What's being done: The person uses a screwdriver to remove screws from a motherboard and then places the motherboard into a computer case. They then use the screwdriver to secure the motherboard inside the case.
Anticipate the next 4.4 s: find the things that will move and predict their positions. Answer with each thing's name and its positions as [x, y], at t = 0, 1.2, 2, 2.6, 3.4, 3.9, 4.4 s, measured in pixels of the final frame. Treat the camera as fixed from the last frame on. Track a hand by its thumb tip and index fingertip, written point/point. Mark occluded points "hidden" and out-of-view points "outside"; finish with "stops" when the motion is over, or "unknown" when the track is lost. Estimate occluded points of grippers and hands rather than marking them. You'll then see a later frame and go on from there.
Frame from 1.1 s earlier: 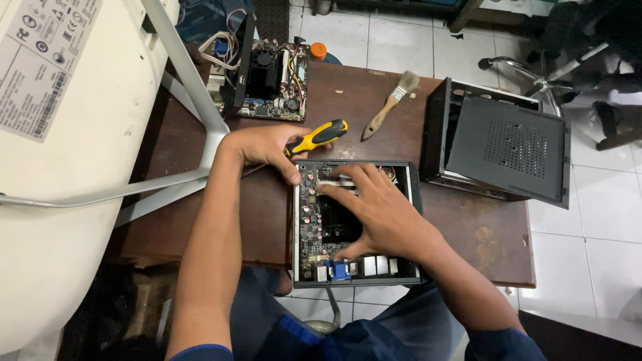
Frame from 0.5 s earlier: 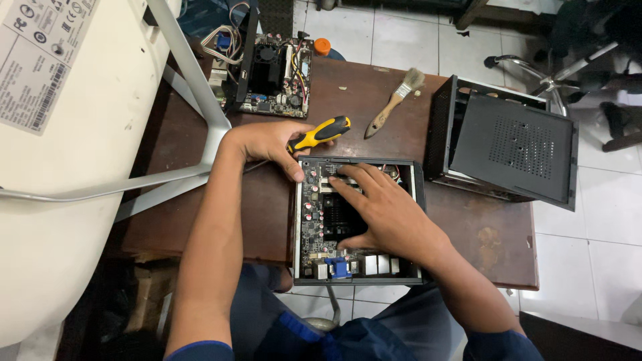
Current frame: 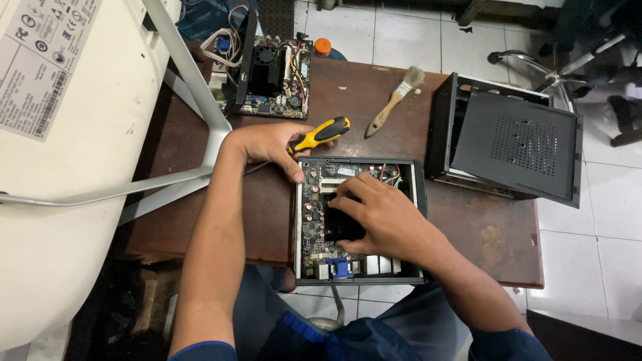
yellow and black screwdriver: [316, 135] [315, 140] [315, 140] [319, 143] [326, 145] [335, 143] [333, 146]
motherboard with black heatsink and blue port: [348, 219] [349, 223] [346, 225] [356, 227] [355, 228] [365, 211] [384, 187]
open black computer case tray: [360, 222] [360, 224] [354, 227] [366, 226] [366, 234] [371, 231] [365, 229]
left hand: [302, 189]/[316, 152] [305, 186]/[320, 152] [306, 186]/[316, 153] [310, 190]/[323, 162] [325, 181]/[329, 164] [334, 162]/[329, 164] [331, 175]/[328, 165]
right hand: [341, 242]/[336, 209] [391, 225]/[383, 187] [360, 246]/[363, 210] [376, 245]/[378, 209] [378, 248]/[373, 214] [389, 234]/[386, 199] [385, 223]/[426, 177]

